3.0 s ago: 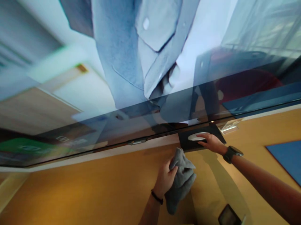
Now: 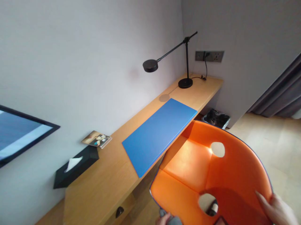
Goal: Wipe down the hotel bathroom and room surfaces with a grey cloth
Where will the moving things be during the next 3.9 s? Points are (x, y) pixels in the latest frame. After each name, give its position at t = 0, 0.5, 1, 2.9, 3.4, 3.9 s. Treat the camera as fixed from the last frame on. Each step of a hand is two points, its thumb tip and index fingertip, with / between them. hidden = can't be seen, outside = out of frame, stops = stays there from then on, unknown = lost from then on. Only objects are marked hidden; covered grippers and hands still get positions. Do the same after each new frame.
grey cloth: hidden (147, 185) (170, 131) hidden hidden (195, 172)
orange plastic chair: (209, 175) (203, 170) (201, 157) (203, 152) (202, 155) (206, 159)
right hand: (255, 189)/(266, 205) (235, 197)/(245, 213) (237, 140)/(236, 143) (211, 127)/(215, 125) (210, 126)/(219, 125) (211, 127)/(216, 123)

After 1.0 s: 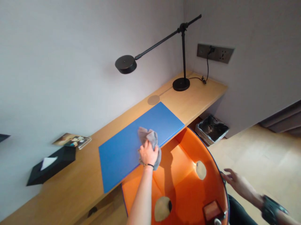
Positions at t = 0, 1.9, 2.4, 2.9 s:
grey cloth: (150, 145) hidden hidden (175, 187)
orange plastic chair: (176, 184) (183, 175) (181, 178) (183, 185)
right hand: (224, 174)/(223, 174) (200, 143)/(206, 141) (199, 143)/(211, 142) (200, 144)/(207, 140)

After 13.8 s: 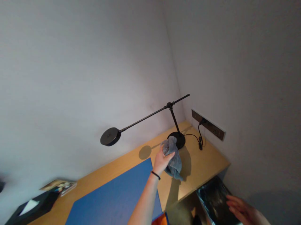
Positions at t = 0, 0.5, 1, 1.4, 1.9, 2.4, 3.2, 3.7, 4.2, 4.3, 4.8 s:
grey cloth: (173, 159) (170, 148) (183, 155) (192, 147) (159, 158) (114, 172) (123, 142) stops
black desk lamp: (172, 116) (172, 116) (172, 116) (172, 116) (172, 116) (172, 116) (170, 115) (166, 112) (170, 114) stops
left hand: (174, 152)/(169, 144) (184, 155)/(181, 145) (195, 159)/(192, 146) (199, 139)/(196, 132) unknown

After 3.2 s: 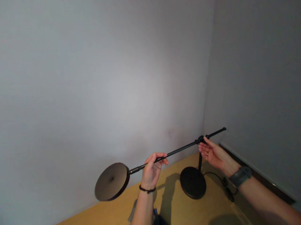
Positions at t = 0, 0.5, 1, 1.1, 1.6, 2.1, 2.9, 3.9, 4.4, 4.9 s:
left hand: (155, 155)/(161, 155) (156, 155)/(163, 159) (157, 155)/(163, 159) (157, 155)/(163, 159) (157, 155)/(163, 159) (157, 155)/(163, 159) (159, 166)/(167, 171) (166, 176)/(176, 180) (157, 155)/(162, 161) (197, 154)/(200, 162)

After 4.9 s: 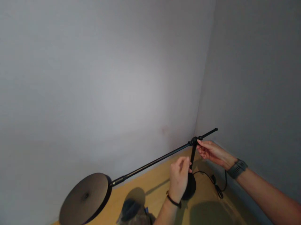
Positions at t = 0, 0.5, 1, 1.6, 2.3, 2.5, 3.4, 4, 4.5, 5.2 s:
black desk lamp: (194, 149) (193, 147) (196, 161) (215, 207) outside outside outside outside outside (188, 165)
left hand: (190, 159)/(193, 167) (195, 141)/(196, 147) (194, 152)/(197, 155) (209, 194)/(217, 200) outside unknown
right hand: (197, 142)/(198, 149) (200, 132)/(200, 141) (206, 150)/(210, 153) (239, 193)/(242, 202) outside outside outside outside outside (205, 156)/(197, 153)

